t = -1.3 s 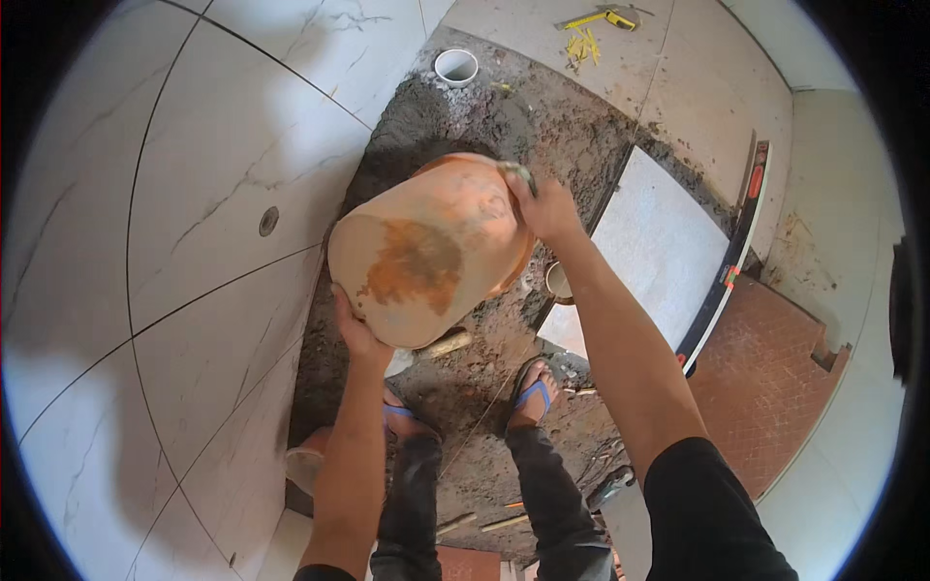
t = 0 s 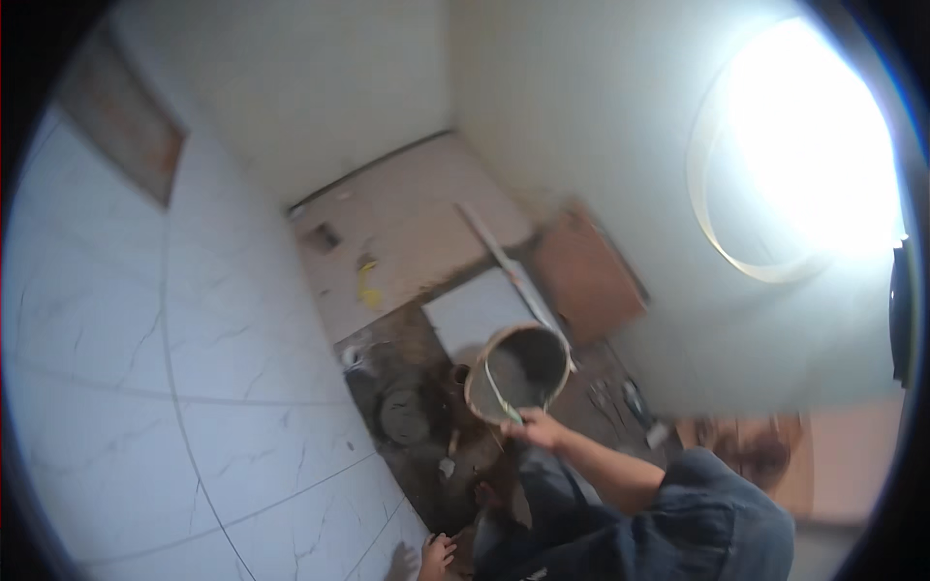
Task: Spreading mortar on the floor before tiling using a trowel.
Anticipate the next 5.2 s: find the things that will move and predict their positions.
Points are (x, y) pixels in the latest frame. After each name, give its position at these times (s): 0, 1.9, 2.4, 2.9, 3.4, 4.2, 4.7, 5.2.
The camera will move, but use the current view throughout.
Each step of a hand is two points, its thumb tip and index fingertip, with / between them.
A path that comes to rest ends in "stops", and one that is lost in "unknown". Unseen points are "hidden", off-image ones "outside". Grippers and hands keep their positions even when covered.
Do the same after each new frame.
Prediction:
orange plastic bucket: (519, 376) (809, 339) (764, 313) (754, 320) (754, 320) hidden hidden hidden
right hand: (502, 428)/(502, 428) (770, 326)/(768, 325) (724, 313)/(725, 314) (666, 459)/(661, 456) (734, 479)/(727, 471) (709, 447)/(706, 436) (559, 416)/(557, 413) (470, 424)/(464, 419)

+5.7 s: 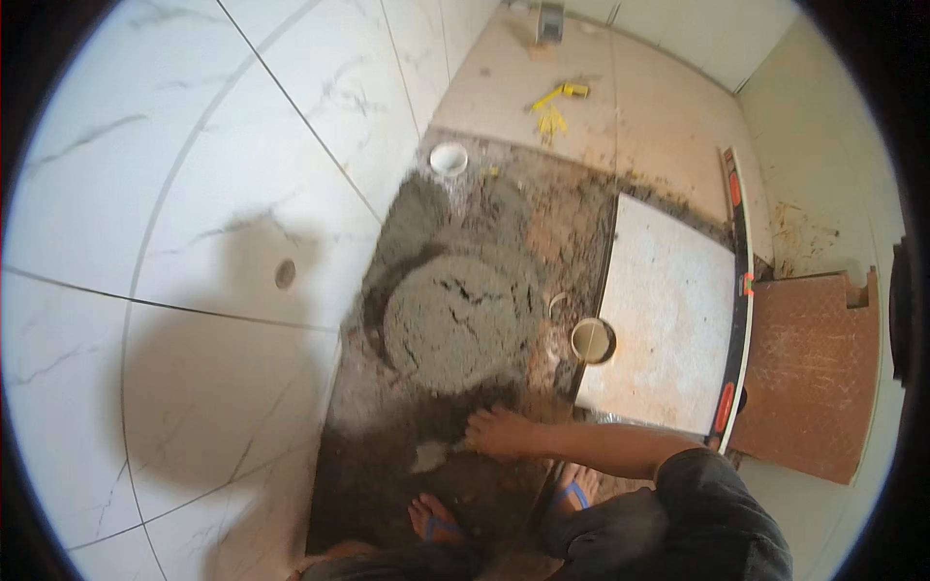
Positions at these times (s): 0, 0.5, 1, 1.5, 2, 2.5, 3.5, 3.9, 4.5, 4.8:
wooden-handled metal trowel: (443, 452) (480, 342) (500, 295) (492, 239) (507, 249) (511, 235) (508, 281) (504, 292) (556, 295) (519, 282)
left hand: outside (353, 562)/(334, 510) (391, 433)/(356, 412) (403, 431)/(361, 403) (394, 433)/(355, 411) (363, 429)/(341, 411) unknown
right hand: (482, 444)/(470, 429) (518, 375)/(533, 349) (537, 314)/(559, 298) (515, 255)/(531, 238) (532, 265)/(545, 248) (536, 244)/(549, 247) (539, 299)/(558, 286) (542, 316)/(564, 306) (580, 310)/(598, 300) (546, 301)/(569, 293)

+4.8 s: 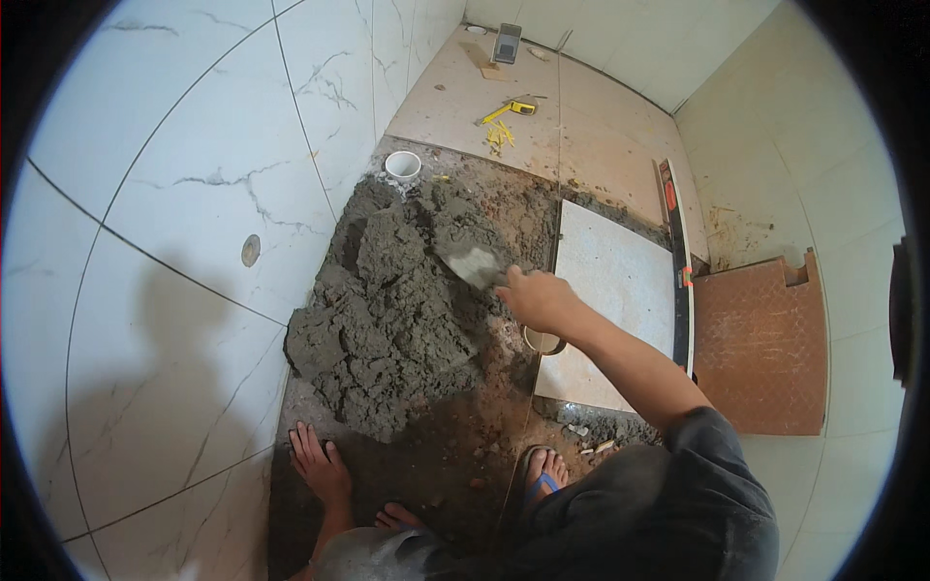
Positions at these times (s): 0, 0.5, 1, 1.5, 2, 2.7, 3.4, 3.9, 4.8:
wooden-handled metal trowel: (480, 269) (511, 218) (420, 247) (398, 212) (469, 190) (469, 215) (484, 160) (453, 181) (482, 196)
right hand: (501, 294)/(521, 287) (512, 236)/(527, 253) (449, 267)/(470, 254) (413, 227)/(423, 224) (479, 212)/(495, 206) (487, 221)/(501, 237) (502, 184)/(511, 173) (464, 188)/(481, 200) (490, 218)/(505, 218)

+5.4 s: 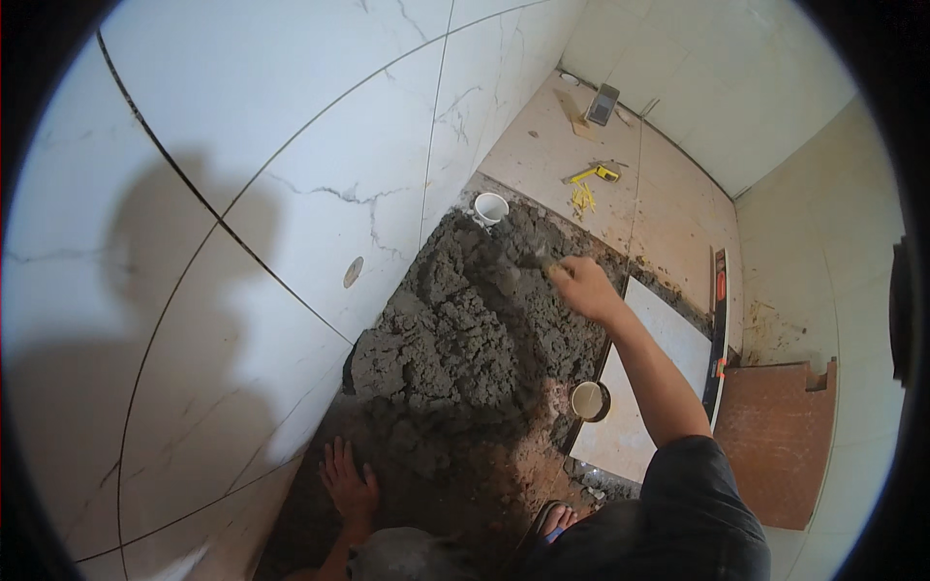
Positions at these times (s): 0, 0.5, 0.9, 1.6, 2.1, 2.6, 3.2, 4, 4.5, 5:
wooden-handled metal trowel: (533, 259) (514, 172) (467, 223) (515, 254) (514, 240) (509, 177) (494, 195) (481, 220) (517, 237) (512, 245)
right hand: (551, 271)/(560, 284) (511, 192)/(516, 192) (485, 229)/(488, 239) (535, 284)/(534, 267) (541, 252)/(536, 245) (522, 177)/(526, 182) (507, 194)/(506, 202) (498, 226)/(496, 227) (534, 238)/(531, 235) (533, 256)/(528, 242)

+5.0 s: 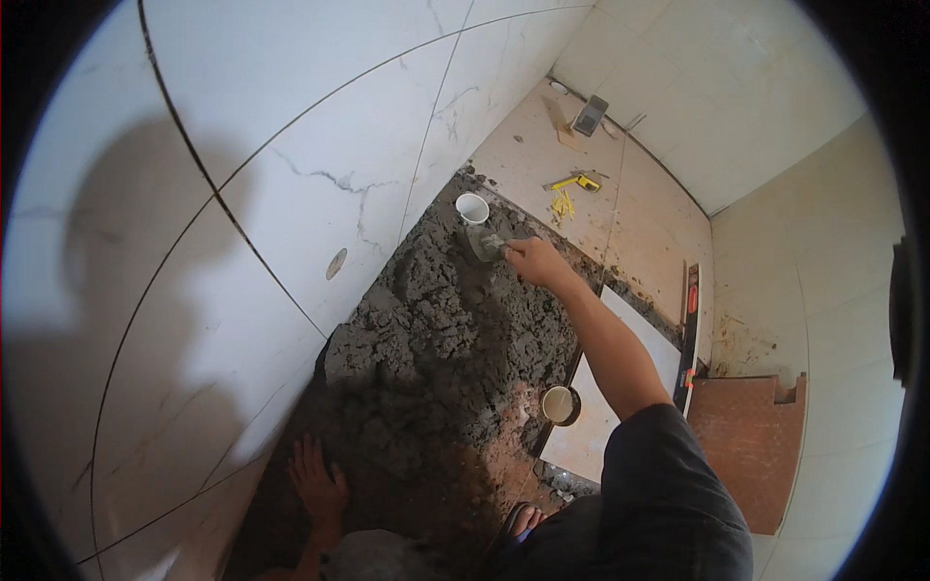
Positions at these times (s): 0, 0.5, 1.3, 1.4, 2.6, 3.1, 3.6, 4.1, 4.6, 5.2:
wooden-handled metal trowel: (488, 245) (530, 225) (527, 236) (524, 235) (484, 234) (474, 235) (449, 230) (461, 224) (477, 207) (492, 173)
right hand: (509, 257)/(504, 244) (539, 246)/(544, 236) (533, 275)/(533, 253) (533, 273)/(534, 252) (507, 239)/(506, 248) (478, 251)/(483, 241) (467, 243)/(462, 227) (479, 228)/(479, 224) (497, 224)/(498, 218) (510, 215)/(507, 190)

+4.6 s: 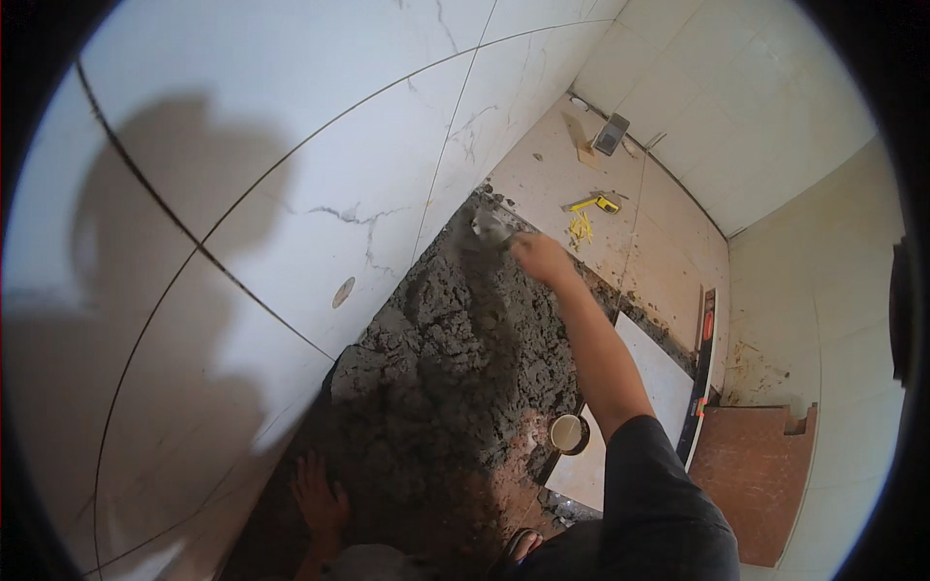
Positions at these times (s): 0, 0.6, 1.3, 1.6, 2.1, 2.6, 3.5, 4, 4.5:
wooden-handled metal trowel: (496, 229) (512, 194) (499, 203) (499, 221) (489, 214) (535, 243) (480, 371) (453, 424) (486, 389)
right hand: (515, 248)/(516, 241) (529, 237)/(527, 212) (516, 206)/(513, 209) (516, 219)/(516, 223) (495, 229)/(493, 237) (547, 256)/(541, 257) (510, 409)/(512, 381) (491, 447)/(510, 435) (514, 429)/(533, 418)

